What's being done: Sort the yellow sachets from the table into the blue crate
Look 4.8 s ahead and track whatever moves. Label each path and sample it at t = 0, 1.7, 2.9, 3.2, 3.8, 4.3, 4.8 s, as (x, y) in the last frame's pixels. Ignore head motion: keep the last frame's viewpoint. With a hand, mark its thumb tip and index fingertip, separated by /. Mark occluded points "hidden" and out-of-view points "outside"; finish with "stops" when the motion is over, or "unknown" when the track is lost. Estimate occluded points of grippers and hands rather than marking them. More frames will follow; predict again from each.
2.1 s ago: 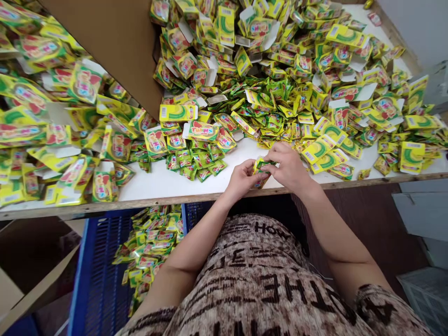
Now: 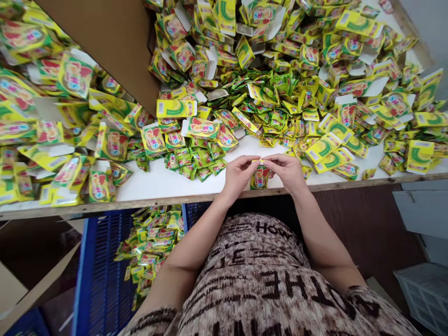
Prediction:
yellow watermelon-print carton: (226, 137) (226, 137) (226, 137) (226, 137) (220, 128) (269, 173) (270, 177)
yellow watermelon-print carton: (202, 129) (202, 129) (202, 129) (202, 129) (194, 106) (202, 113) (202, 113)
small bunch of yellow-green sachets: hidden (289, 150) (285, 170) (270, 165) (274, 179) (284, 158) (273, 168)
right hand: (264, 163)/(263, 159) (291, 149)/(295, 156) (278, 170)/(274, 167) (267, 166)/(267, 162) (273, 183)/(276, 183) (283, 159)/(282, 156) (279, 171)/(271, 170)

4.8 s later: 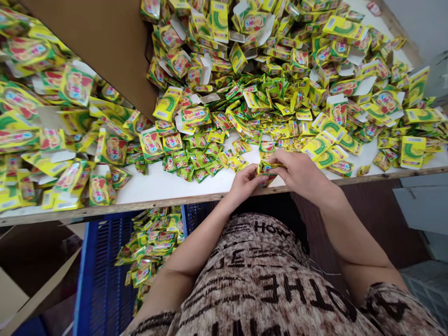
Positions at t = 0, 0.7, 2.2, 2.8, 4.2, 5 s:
yellow watermelon-print carton: (263, 175) (263, 174) (265, 177) (224, 191) hidden hidden
yellow watermelon-print carton: (195, 117) (195, 117) (195, 117) (195, 117) (247, 151) (264, 172)
small bunch of yellow-green sachets: hidden hidden (278, 141) (267, 150) (267, 163) (272, 155)
left hand: (269, 177)/(267, 173) (266, 174)/(266, 165) (267, 183)/(279, 175) (218, 189)/(216, 179) (244, 164)/(252, 147) (269, 175)/(265, 166)
right hand: (272, 169)/(265, 168) (268, 170)/(264, 164) (276, 144)/(282, 137) (267, 158)/(264, 149) (261, 167)/(261, 165) (274, 157)/(270, 153)

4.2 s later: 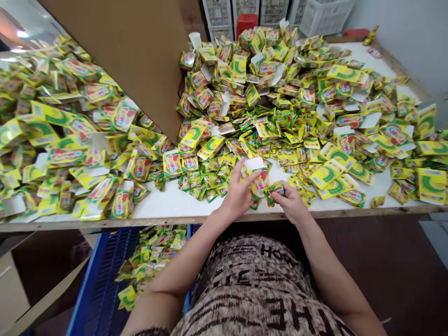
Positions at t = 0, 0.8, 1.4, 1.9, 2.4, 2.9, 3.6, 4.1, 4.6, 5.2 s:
yellow watermelon-print carton: (258, 179) (273, 200) (274, 202) (273, 200) (268, 204) (270, 204) (271, 203) (258, 206) hidden hidden
small bunch of yellow-green sachets: hidden hidden hidden hidden hidden hidden hidden (285, 164) (268, 168) (267, 184)
left hand: (254, 189)/(263, 175) (278, 202)/(275, 192) (279, 204)/(279, 198) (274, 200)/(278, 191) (267, 193)/(267, 186) (273, 201)/(274, 195) (272, 208)/(282, 199) (257, 205)/(262, 194) unknown
right hand: (270, 194)/(270, 191) (284, 186)/(280, 182) (282, 200)/(272, 195) (284, 196)/(280, 191) (277, 192)/(273, 189) (277, 197)/(277, 194) (283, 163)/(279, 155) (284, 173)/(281, 161) (259, 168)/(267, 166) (265, 183)/(269, 177)

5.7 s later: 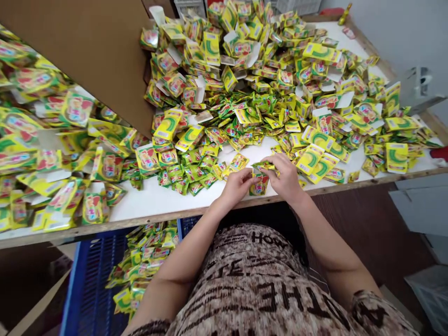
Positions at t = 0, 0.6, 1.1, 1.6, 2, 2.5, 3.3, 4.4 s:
left hand: (261, 180)/(258, 180) (263, 185)/(259, 181) (261, 184)/(262, 181) (260, 185)/(261, 177) (260, 174)/(259, 170) (257, 172)/(257, 169) (257, 183)/(257, 173) (167, 247)/(168, 244)
right hand: (268, 166)/(265, 162) (268, 174)/(261, 174) (263, 184)/(259, 178) (266, 183)/(266, 180) (267, 177)/(263, 171) (263, 173)/(261, 169) (261, 181)/(259, 174) (237, 175)/(243, 168)

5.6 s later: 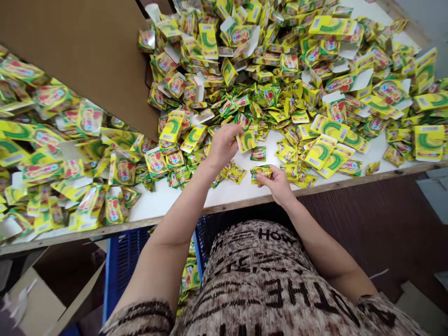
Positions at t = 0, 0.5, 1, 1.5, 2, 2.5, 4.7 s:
yellow watermelon-print carton: (246, 141) (258, 174) (263, 178) (259, 183) (263, 188) (262, 186) hidden
small bunch of yellow-green sachets: (261, 174) (267, 164) (265, 171) hidden hidden hidden hidden
left hand: (239, 138)/(245, 135) (255, 169)/(255, 176) (271, 184)/(270, 175) (266, 186)/(268, 178) (265, 186)/(266, 180) (262, 176)/(260, 174) unknown
right hand: (255, 177)/(259, 174) (269, 169)/(268, 161) (274, 176)/(263, 176) (267, 181)/(265, 181) (274, 193)/(270, 184) (266, 175)/(261, 171) (258, 162)/(266, 158)

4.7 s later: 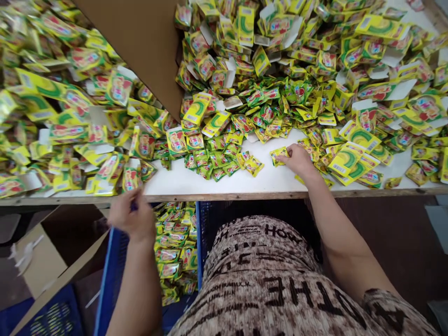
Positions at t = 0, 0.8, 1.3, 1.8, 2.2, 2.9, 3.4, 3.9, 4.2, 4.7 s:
yellow watermelon-print carton: hidden (251, 163) (266, 175) (273, 182) (272, 181) (273, 181) stops
small bunch of yellow-green sachets: (280, 156) (289, 167) (268, 165) (273, 172) (271, 171) hidden hidden hidden hidden hidden
right hand: (275, 157)/(284, 155) (284, 165)/(289, 160) (279, 170)/(271, 171) (282, 174)/(275, 173) (277, 171)/(270, 171) (273, 186)/(267, 181) (281, 179)/(280, 176) (279, 171)/(278, 167) (281, 174)/(278, 171) (286, 168)/(282, 169)

